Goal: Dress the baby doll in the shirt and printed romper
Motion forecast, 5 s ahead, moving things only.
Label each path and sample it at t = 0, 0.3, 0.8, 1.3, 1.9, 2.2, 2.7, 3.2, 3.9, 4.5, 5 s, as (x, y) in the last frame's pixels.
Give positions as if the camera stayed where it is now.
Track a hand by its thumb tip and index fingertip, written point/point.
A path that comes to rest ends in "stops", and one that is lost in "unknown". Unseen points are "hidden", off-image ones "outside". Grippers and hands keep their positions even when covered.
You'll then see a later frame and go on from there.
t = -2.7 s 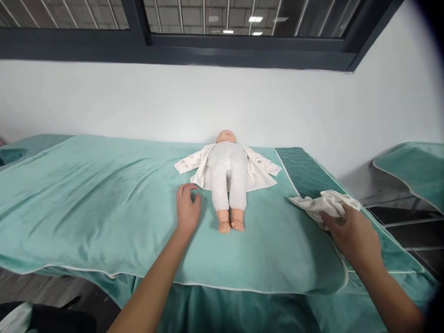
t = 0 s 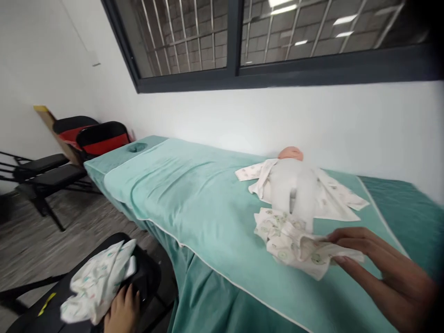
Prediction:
white printed romper pants: (295, 243) (307, 210) (325, 281) (316, 232) (340, 254) (299, 251) (298, 241) (296, 258) (309, 261) (304, 222) (286, 221)
left hand: (138, 300)/(138, 288) (184, 237)/(183, 225) (390, 257)/(333, 220) (357, 187)/(329, 193) (359, 242)/(352, 225) (322, 196)/(325, 197) (315, 199)/(321, 197) (308, 237)/(310, 235) (330, 252)/(336, 238) (300, 198)/(300, 189) (204, 246)/(204, 245)
right hand: (339, 258)/(332, 246) (372, 199)/(360, 206) unknown

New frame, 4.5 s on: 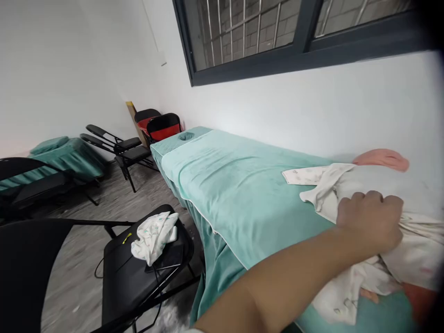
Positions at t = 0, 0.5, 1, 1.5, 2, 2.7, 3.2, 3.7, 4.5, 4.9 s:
white printed romper pants: (392, 259) (353, 246) (344, 242) (344, 255) (346, 259) (349, 257) (343, 252) (363, 251) (406, 298) (379, 301)
left hand: (393, 224)/(398, 210) (238, 238)/(236, 236) (350, 207)/(359, 207) (403, 233)/(400, 225) (402, 231)/(388, 228) (397, 235)/(382, 224) (370, 208)/(359, 210) (386, 231)/(379, 223) (402, 298)/(385, 301) (357, 281)/(347, 293)

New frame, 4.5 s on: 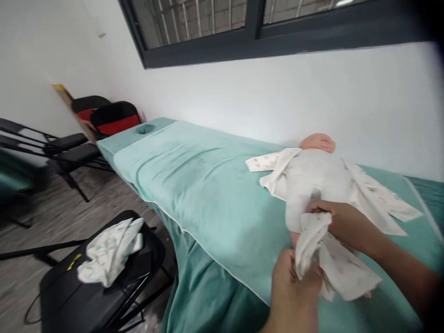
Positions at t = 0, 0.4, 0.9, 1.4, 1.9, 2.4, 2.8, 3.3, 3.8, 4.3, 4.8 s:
white printed romper pants: (330, 254) (314, 262) (298, 239) (296, 214) (304, 216) (311, 215) (309, 221) (308, 216) (305, 209) (309, 211) (312, 207)
left hand: (324, 263)/(315, 266) (297, 255)/(292, 265) (289, 218)/(285, 222) (284, 182)/(286, 181) (280, 187)/(286, 185) (283, 185)/(295, 184) (300, 184)/(304, 186) (305, 182)/(297, 182) (295, 169)/(288, 171) (292, 187)/(292, 182) (290, 162)/(292, 160)
right hand: (315, 217)/(314, 219) (312, 229)/(313, 233) (318, 226)/(314, 226) (314, 196)/(317, 202) (309, 201)/(305, 200) (334, 184)/(326, 194) (322, 205)/(318, 204) (320, 192)/(333, 197) (345, 193)/(350, 202) (348, 181)/(349, 186) (343, 189)/(347, 186)

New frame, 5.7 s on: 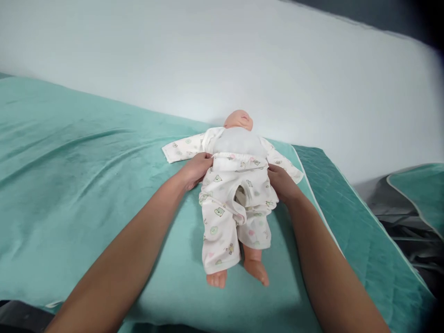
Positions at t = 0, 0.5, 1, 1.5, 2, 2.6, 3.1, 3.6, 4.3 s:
left hand: (222, 164)/(218, 163) (223, 162)/(221, 167) (217, 167)/(223, 163) (223, 158)/(224, 155) (227, 148)/(222, 150) (218, 141)/(215, 146) (212, 162)/(212, 161) (215, 154)/(214, 156) (216, 165)/(222, 158)
right hand: (256, 171)/(253, 168) (254, 172)/(250, 165) (261, 171)/(255, 166) (260, 165)/(262, 160) (250, 157)/(259, 161) (261, 144)/(265, 151) (258, 165)/(259, 161) (256, 165)/(257, 168) unknown

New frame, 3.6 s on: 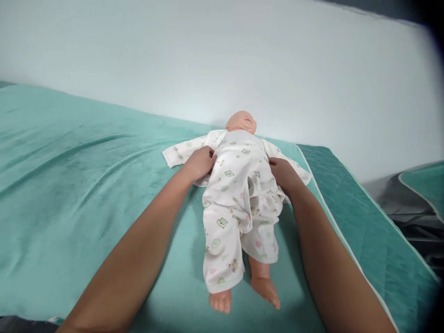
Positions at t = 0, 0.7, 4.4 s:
left hand: (217, 157)/(216, 159) (219, 169)/(225, 161) (219, 153)/(221, 152)

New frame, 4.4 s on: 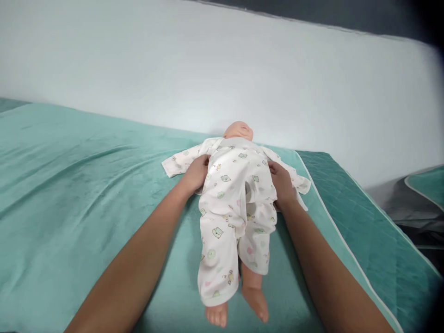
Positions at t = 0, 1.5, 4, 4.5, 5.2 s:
left hand: (217, 162)/(220, 162) (219, 150)/(226, 147) unknown
right hand: (262, 167)/(260, 165) (255, 155)/(251, 150) unknown

